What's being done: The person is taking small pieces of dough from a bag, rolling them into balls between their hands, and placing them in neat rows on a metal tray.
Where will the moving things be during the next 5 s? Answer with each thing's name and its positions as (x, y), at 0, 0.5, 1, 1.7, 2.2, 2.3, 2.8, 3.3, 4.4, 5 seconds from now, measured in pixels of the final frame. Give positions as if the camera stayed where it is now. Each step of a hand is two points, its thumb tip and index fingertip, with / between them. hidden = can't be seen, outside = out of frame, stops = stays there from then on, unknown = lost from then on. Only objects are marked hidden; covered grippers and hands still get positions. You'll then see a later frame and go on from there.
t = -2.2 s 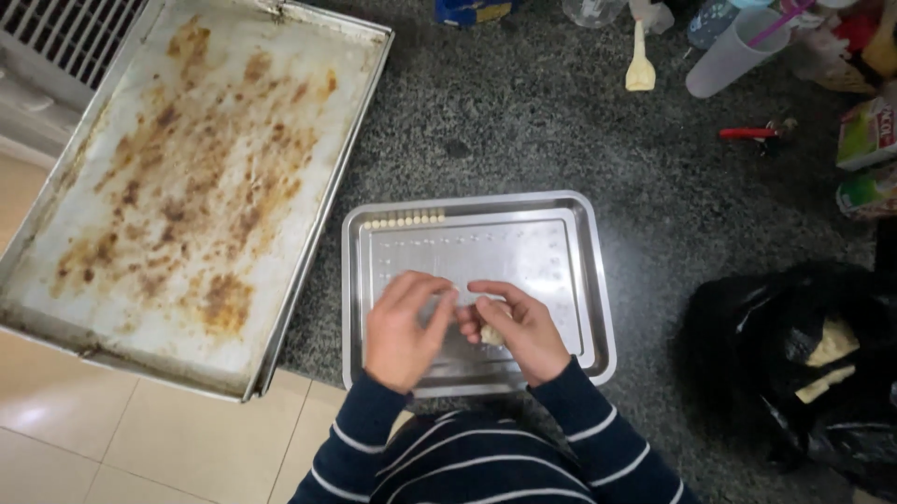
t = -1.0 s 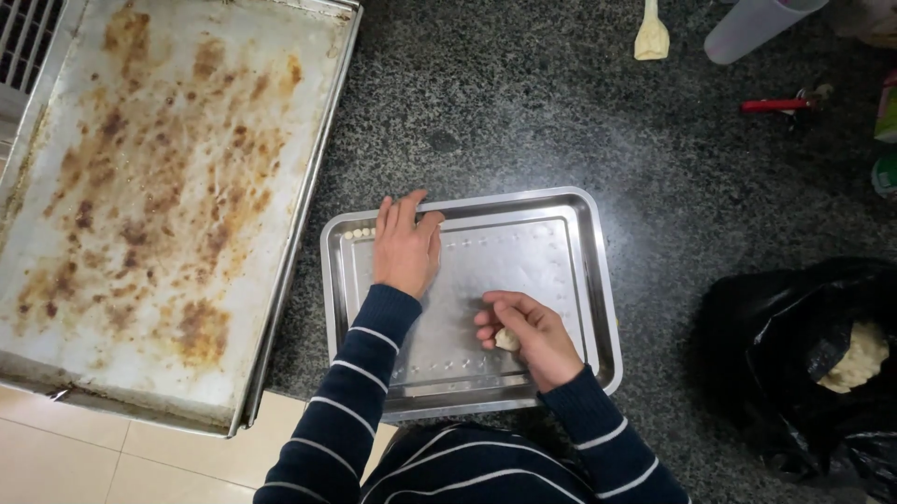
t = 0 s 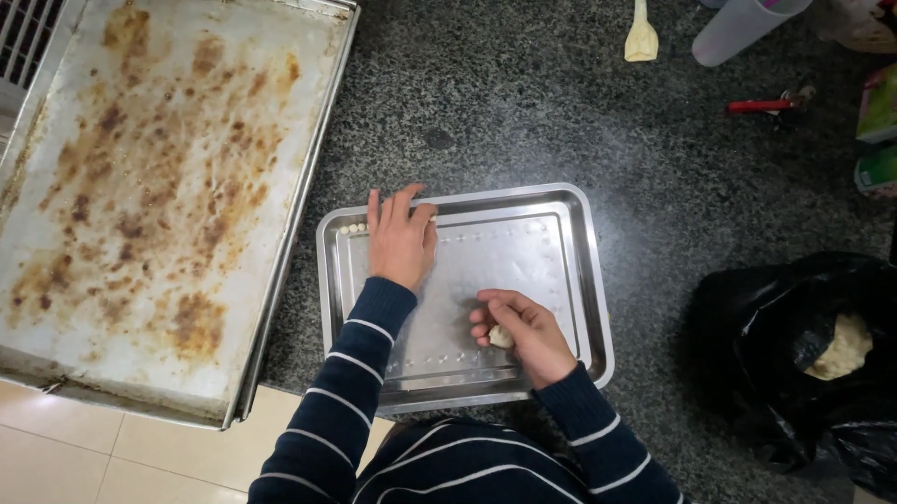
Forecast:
pale lump of dough: (500, 336) (496, 336) (498, 330) (421, 331) (347, 315) (353, 312) (359, 301) (365, 309) (364, 311) (423, 352)
left hand: (429, 222)/(430, 216) (425, 229)/(430, 220) (422, 228)/(429, 216) (429, 349)/(424, 316) (369, 322)/(346, 299) (373, 317)/(352, 293) (373, 309)/(355, 284) (377, 319)/(362, 293) (374, 321)/(360, 297) (438, 364)/(427, 325)
right hand: (489, 302)/(477, 296) (488, 303)/(474, 297) (498, 292)/(477, 291) (431, 347)/(446, 301) unknown

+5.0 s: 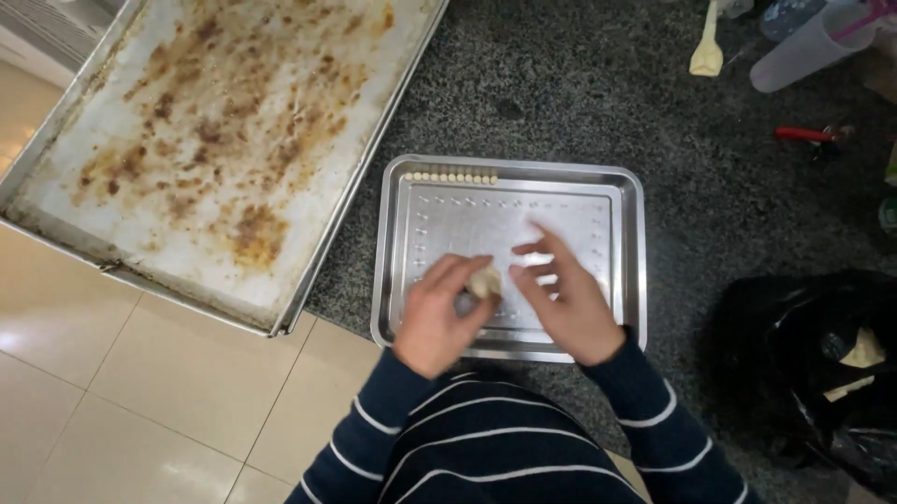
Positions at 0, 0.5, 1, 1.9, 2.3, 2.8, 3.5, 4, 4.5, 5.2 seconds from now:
pale lump of dough: (484, 283) (515, 283) (514, 286) (544, 293) (536, 299) (534, 314) stops
left hand: (495, 297)/(494, 257) (508, 295)/(515, 270) (498, 290)/(507, 287) (475, 268)/(479, 259) (495, 283)/(511, 272) (497, 286)/(506, 279) (496, 283)/(505, 281) (497, 286)/(507, 282) (496, 287)/(506, 285) (504, 293)/(506, 289)
right hand: (513, 272)/(532, 225) (512, 288)/(510, 257) (503, 290)/(499, 263) (509, 274)/(510, 298) (506, 287)/(501, 279) (513, 279)/(498, 278) (511, 284)/(504, 274) (515, 276)/(504, 273) (510, 281)/(502, 274) (511, 283)/(503, 274)

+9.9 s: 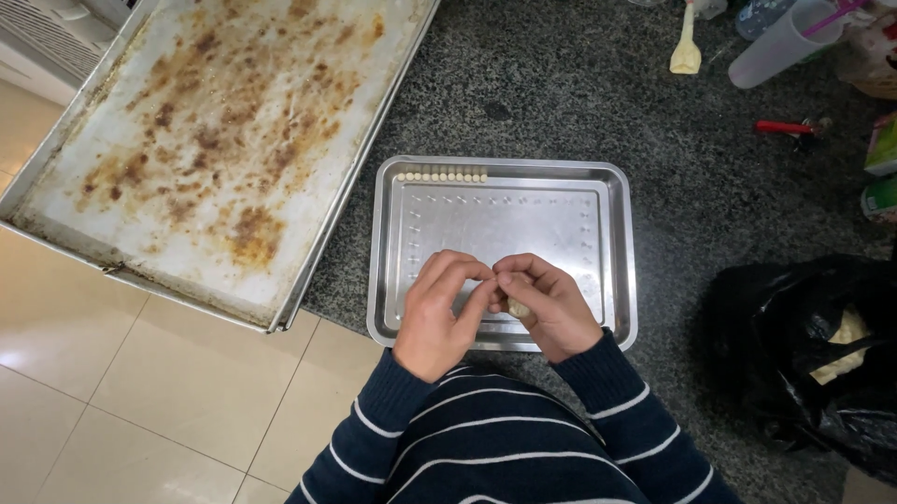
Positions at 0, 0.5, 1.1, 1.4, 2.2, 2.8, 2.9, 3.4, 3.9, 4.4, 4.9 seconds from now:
pale lump of dough: (517, 305) (518, 307) (515, 309) (517, 309) (519, 305) (518, 312) (522, 310) (530, 291) (539, 286) (541, 287) (550, 293)
tiny dough ball: (495, 277) (495, 278) (495, 278) (494, 276) (493, 275) (494, 279) (500, 276) (483, 201) hidden hidden hidden
left hand: (489, 281)/(492, 279) (488, 282)/(493, 281) (486, 283)/(492, 283) (486, 283)/(490, 283) (484, 277)/(494, 275) (493, 282)/(498, 274) (497, 282)/(501, 267) (479, 205)/(482, 199) (486, 179)/(487, 177) (487, 176)/(488, 175) (491, 179)/(498, 171)
right hand: (502, 277)/(494, 269) (502, 277)/(494, 270) (500, 278)/(491, 271) (502, 279)/(495, 269) (501, 275)/(494, 264) (500, 274)/(491, 263) (506, 272)/(498, 262) (520, 254)/(508, 251) (531, 249)/(518, 248) (531, 249)/(518, 249) (544, 257)/(533, 253)

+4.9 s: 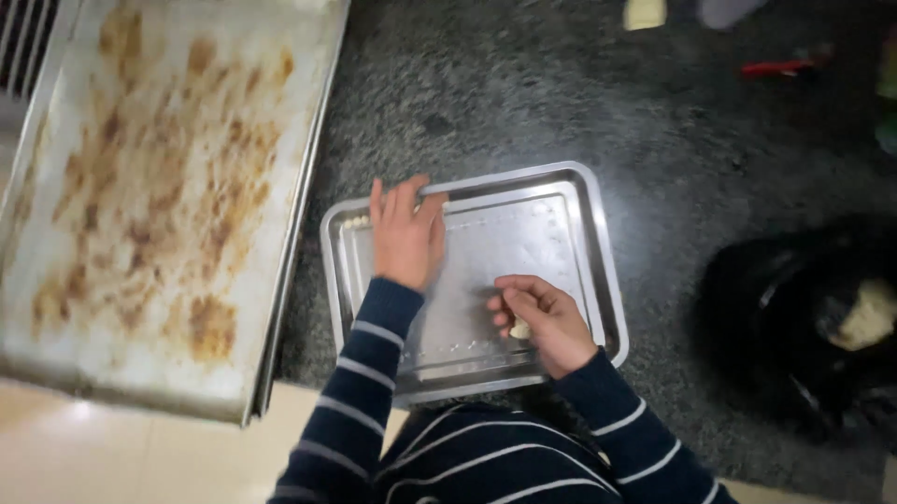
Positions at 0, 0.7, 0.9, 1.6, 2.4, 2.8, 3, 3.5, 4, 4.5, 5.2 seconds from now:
black plastic bag of dough: (816, 325) (863, 343) (833, 318) (797, 92) (735, 86) stops
pale lump of dough: (520, 328) (868, 484) (846, 430) outside outside outside outside outside (782, 376) (640, 360) (656, 391)
left hand: (436, 212)/(441, 202) (862, 359)/(795, 254) (818, 308)/(789, 257) (854, 35)/(856, 29) (742, 475)/(727, 412) (758, 445)/(729, 387) (756, 437)/(740, 386) (743, 446)/(733, 398) (661, 410)/(645, 421) outside outside
right hand: (506, 291)/(496, 284) outside (861, 374)/(847, 378) outside outside outside/(883, 468) outside (891, 468)/(855, 453) (790, 358)/(774, 338) (641, 332)/(609, 350) (652, 387)/(629, 362)

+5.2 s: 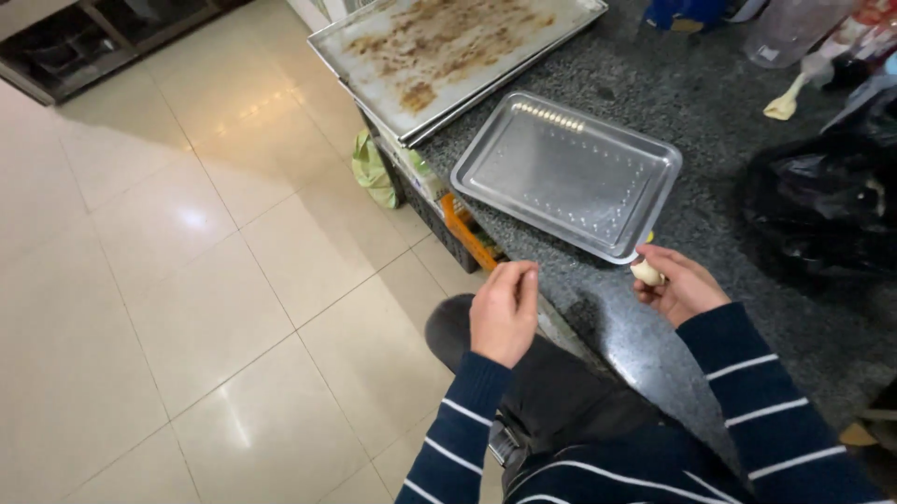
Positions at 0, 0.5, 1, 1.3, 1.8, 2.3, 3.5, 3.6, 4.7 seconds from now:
small shiny steel tray: (568, 175) (568, 175) (566, 175) (576, 172) (605, 165) (619, 191) (631, 183) stops
pale lump of dough: (646, 272) (679, 230) (669, 224) (684, 205) (699, 139) hidden (639, 218) (638, 218) (649, 231)
left hand: (531, 273)/(536, 268) (572, 210)/(570, 207) (492, 172)/(476, 163) (482, 168)/(457, 153) (534, 200)/(500, 210) (561, 235)/(525, 249) (646, 222)/(631, 211) (644, 220)/(635, 212) (619, 226)/(614, 220)
right hand: (646, 254)/(640, 250) (676, 205)/(663, 212) (654, 199)/(658, 215) (673, 181)/(677, 191) (698, 161)/(680, 121) (666, 115)/(685, 129) (642, 223)/(616, 201) (641, 226)/(614, 210) (642, 225)/(622, 224)

